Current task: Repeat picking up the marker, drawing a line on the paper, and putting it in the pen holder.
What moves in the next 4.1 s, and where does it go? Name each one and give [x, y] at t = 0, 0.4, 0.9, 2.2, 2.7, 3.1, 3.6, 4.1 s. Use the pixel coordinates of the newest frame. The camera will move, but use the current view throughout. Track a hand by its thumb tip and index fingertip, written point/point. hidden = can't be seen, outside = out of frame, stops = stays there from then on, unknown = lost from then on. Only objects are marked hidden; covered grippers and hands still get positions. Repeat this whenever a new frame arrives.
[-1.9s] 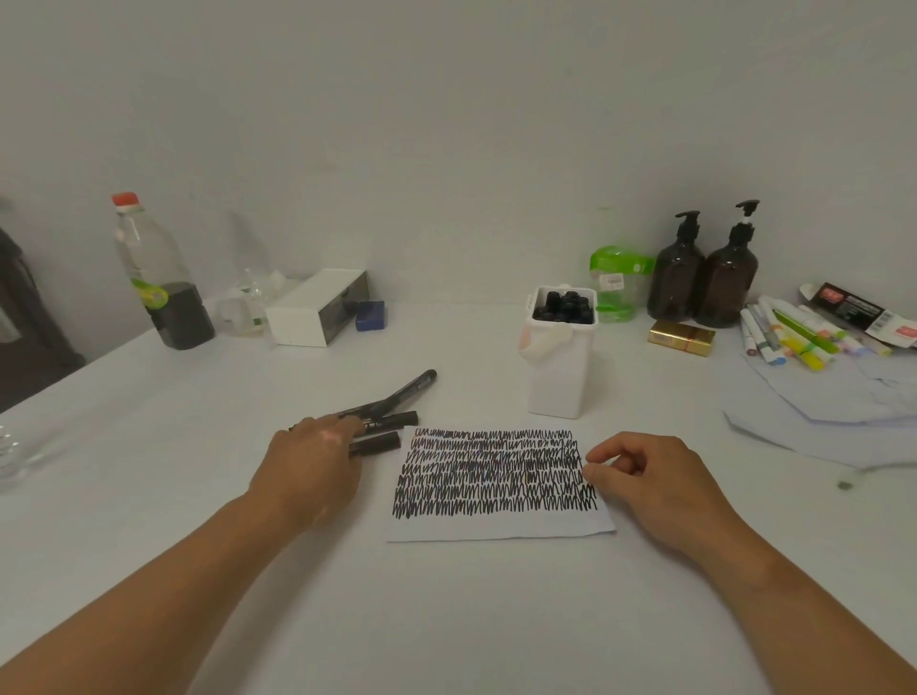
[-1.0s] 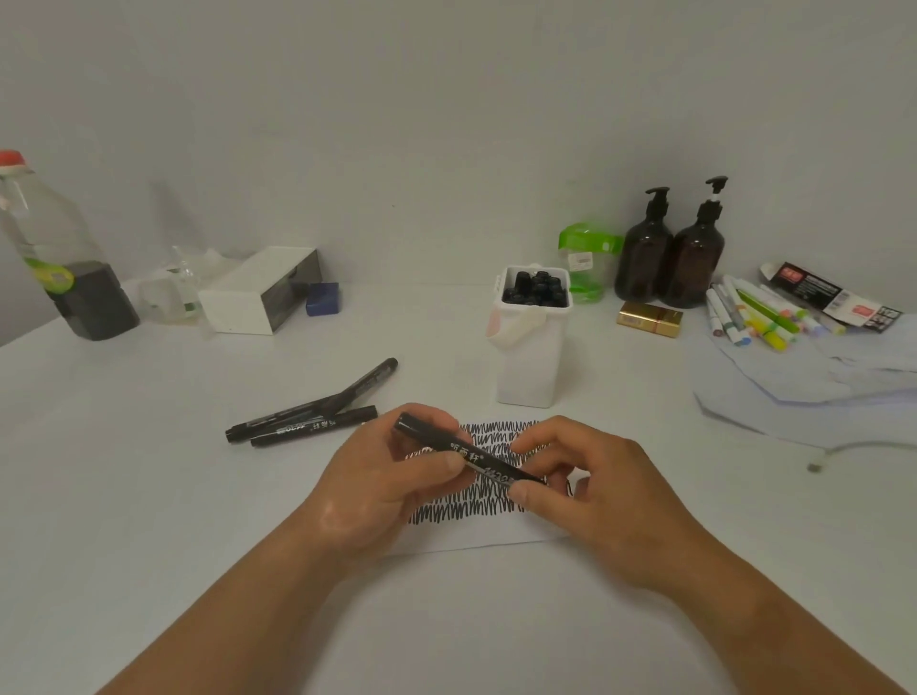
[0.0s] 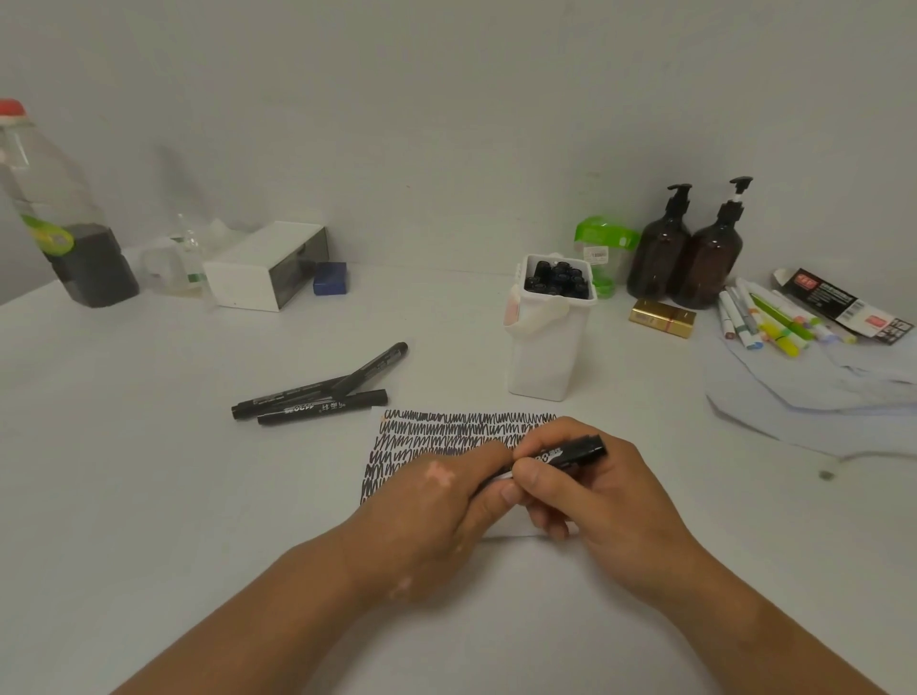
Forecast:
black marker: [530, 464] [536, 466] [539, 464] [542, 491] [531, 501] [539, 499] [580, 462] [598, 432]
left hand: [526, 479]/[524, 489] [532, 481]/[540, 495] [540, 483]/[554, 488] [455, 503]/[463, 477] [457, 511]/[462, 480] [459, 510]/[463, 479] [451, 488]/[458, 458] [455, 446]/[439, 417]
right hand: [519, 466]/[516, 464] [520, 469]/[520, 468] [526, 469]/[520, 468] [499, 506]/[495, 504] [485, 515]/[485, 515] [496, 512]/[495, 513] [530, 473]/[535, 477] [586, 428]/[588, 426]

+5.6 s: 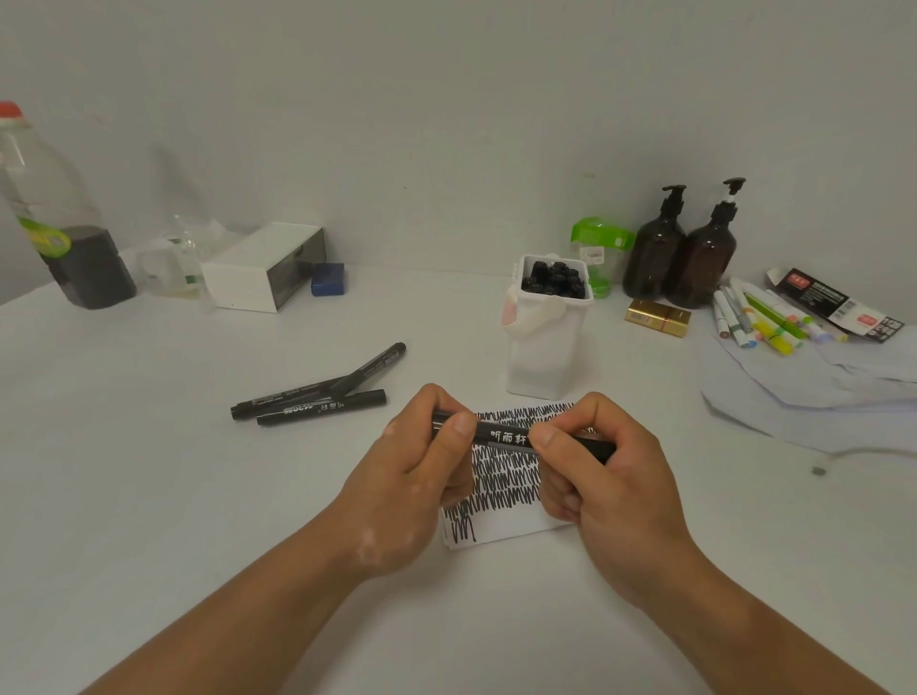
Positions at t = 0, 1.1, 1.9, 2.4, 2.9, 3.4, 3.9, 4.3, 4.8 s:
black marker: [521, 437] [478, 424] [632, 379] [564, 208] [546, 248] hidden hidden hidden hidden
black marker: [322, 408] [322, 408] [322, 408] [322, 408] [322, 408] [322, 408] [322, 408] [323, 405] [398, 416]
left hand: [469, 411]/[457, 442] [486, 441]/[490, 420] [429, 423]/[435, 421] [414, 417]/[421, 410] [419, 418]/[423, 422] [420, 418]/[424, 422] [356, 404]/[367, 398] [324, 413]/[334, 389] [398, 421]/[395, 418]
right hand: [534, 430]/[555, 451] [498, 485]/[501, 468] [688, 370]/[682, 371] [567, 164]/[577, 167] [535, 254]/[538, 231] [533, 254]/[540, 272] [563, 374]/[569, 388] [573, 448]/[572, 439] [567, 447]/[571, 448]

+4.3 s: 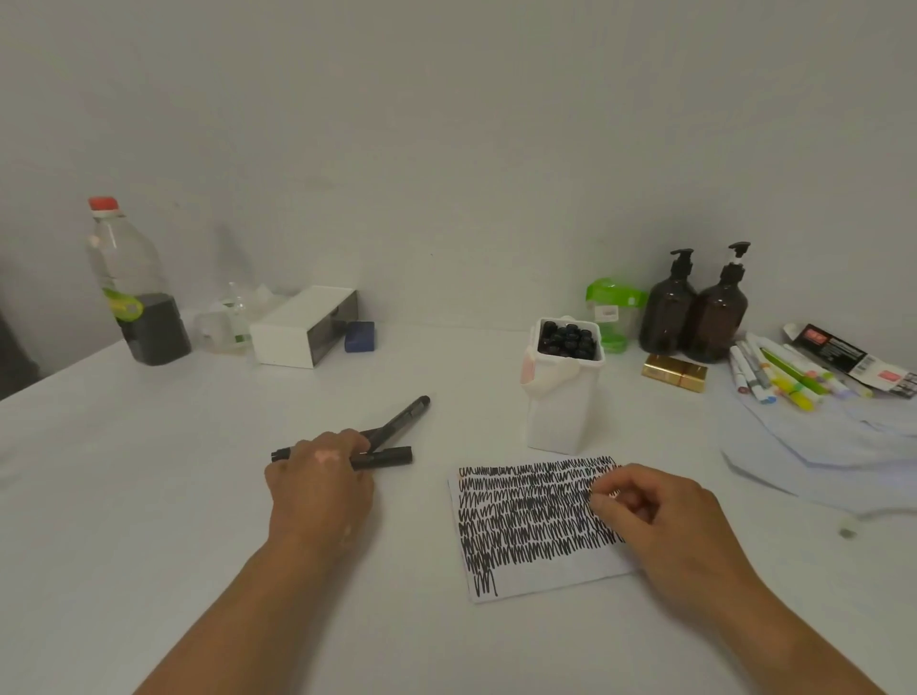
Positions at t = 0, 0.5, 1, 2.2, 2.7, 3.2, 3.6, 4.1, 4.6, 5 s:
black marker: [361, 460] [412, 472] [508, 493] [560, 518] [565, 530] [559, 543] [564, 541] [570, 531] [594, 517] [620, 476]
left hand: [355, 465]/[365, 443] [424, 475]/[421, 472] [489, 493]/[475, 445] [546, 533]/[544, 536] [487, 535]/[489, 518] [494, 546]/[494, 522] [494, 546]/[494, 522] [494, 545]/[495, 521] [480, 533]/[492, 502] [460, 496]/[448, 454]
right hand: [590, 504]/[589, 495] [584, 502]/[588, 504] [526, 534]/[533, 497] [535, 521]/[538, 523] [544, 542]/[523, 538] [515, 566]/[518, 561] [522, 563]/[524, 557] [522, 547]/[535, 542] [547, 534]/[553, 529] [610, 462]/[592, 467]

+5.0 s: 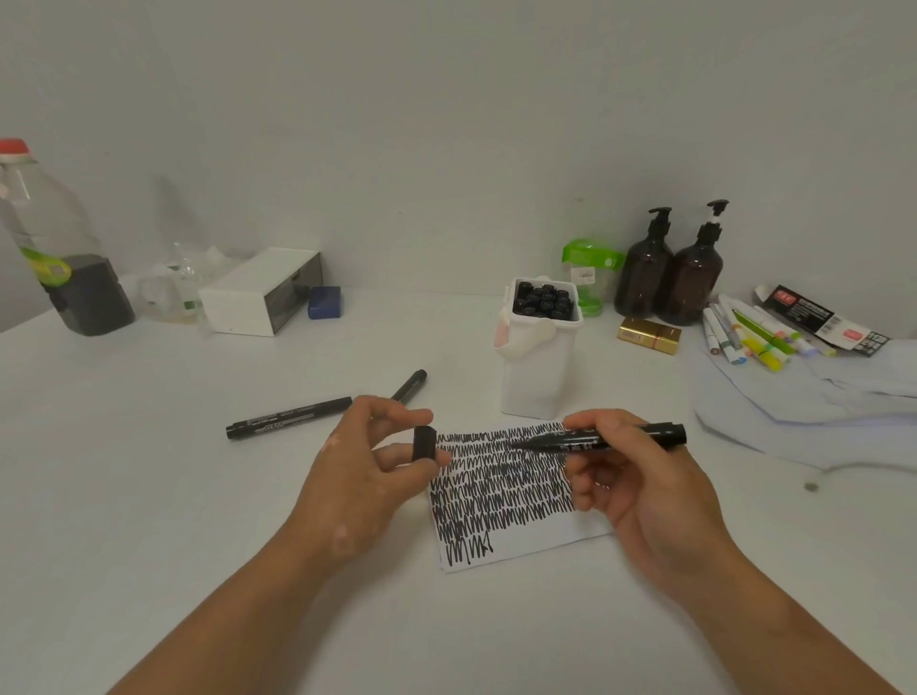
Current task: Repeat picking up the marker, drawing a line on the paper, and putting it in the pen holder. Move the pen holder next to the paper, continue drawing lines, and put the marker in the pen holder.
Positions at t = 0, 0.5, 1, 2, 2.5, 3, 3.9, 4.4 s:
black marker: [599, 440] [555, 455] [511, 478] [507, 472] [501, 492] [630, 433] [641, 424] [647, 400]
left hand: [431, 466]/[418, 422] [472, 487]/[477, 460] [472, 435]/[456, 481] [494, 492]/[479, 462] [507, 515]/[499, 492] [554, 359]/[497, 288] [557, 384]/[531, 286] [529, 407]/[495, 292]
right hand: [588, 425]/[569, 431] [558, 452]/[551, 447] [510, 483]/[516, 471] [524, 482]/[532, 491] [514, 498]/[501, 470] [665, 402]/[671, 414] [674, 397]/[670, 404] [688, 391]/[685, 386]

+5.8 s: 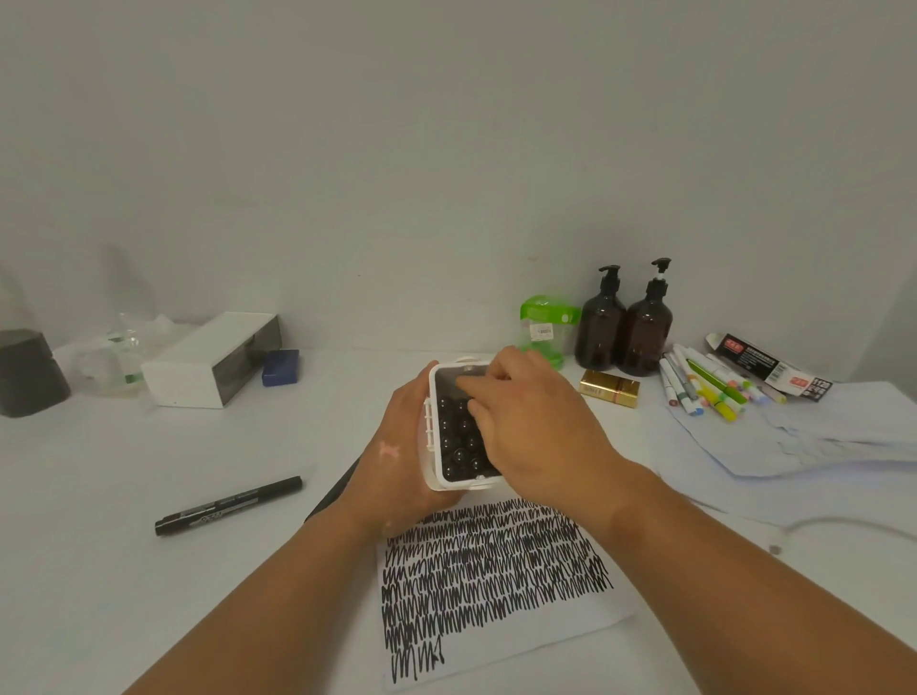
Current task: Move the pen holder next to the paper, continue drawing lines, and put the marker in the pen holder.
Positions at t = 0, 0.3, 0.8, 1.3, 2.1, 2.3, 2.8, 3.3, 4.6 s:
black marker: [335, 490] [341, 488] [349, 484] [358, 480] [455, 574] [468, 574] [481, 589] [499, 614] [508, 631]
white pen holder: [464, 427] [469, 404] [482, 418] stops
left hand: [493, 465]/[479, 366] [478, 475]/[450, 359] [487, 447]/[468, 360] [345, 481]/[345, 476] [456, 554]/[469, 516] [472, 565]/[492, 521] [481, 584]/[474, 587] [507, 609]/[503, 595] [444, 615]/[444, 581]
right hand: [471, 398]/[460, 387] [567, 472]/[560, 469] [562, 526]/[563, 532] [540, 557]/[542, 565] [480, 569]/[488, 557] [480, 579]/[482, 553] [486, 571]/[482, 561] [480, 604]/[488, 582] [475, 634]/[474, 622]

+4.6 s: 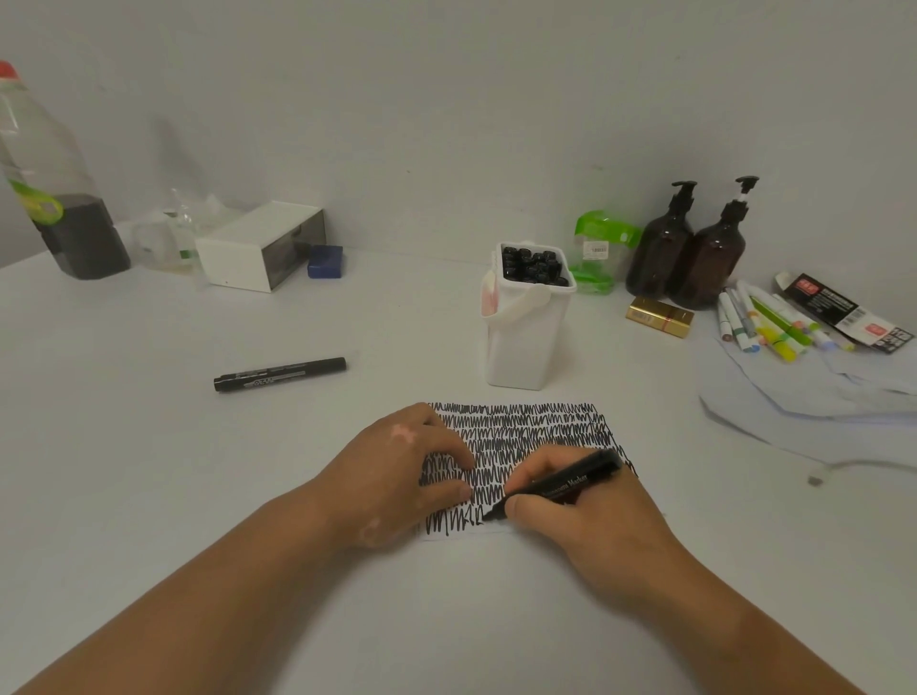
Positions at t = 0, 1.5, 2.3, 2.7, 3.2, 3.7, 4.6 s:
black marker: [555, 484] [595, 424] [538, 442] [539, 442] [502, 439] [513, 455] [622, 404]
left hand: [477, 488]/[478, 461] [479, 450]/[495, 418] [490, 418]/[482, 444] [499, 429]/[489, 446] [511, 436]/[511, 415] [521, 474]/[537, 446] [555, 324]/[525, 250]
right hand: [508, 502]/[508, 493] [605, 421]/[592, 424] [539, 453]/[553, 440] [541, 450]/[556, 444] [505, 457]/[505, 449] [547, 442]/[548, 426] [664, 383]/[662, 395]

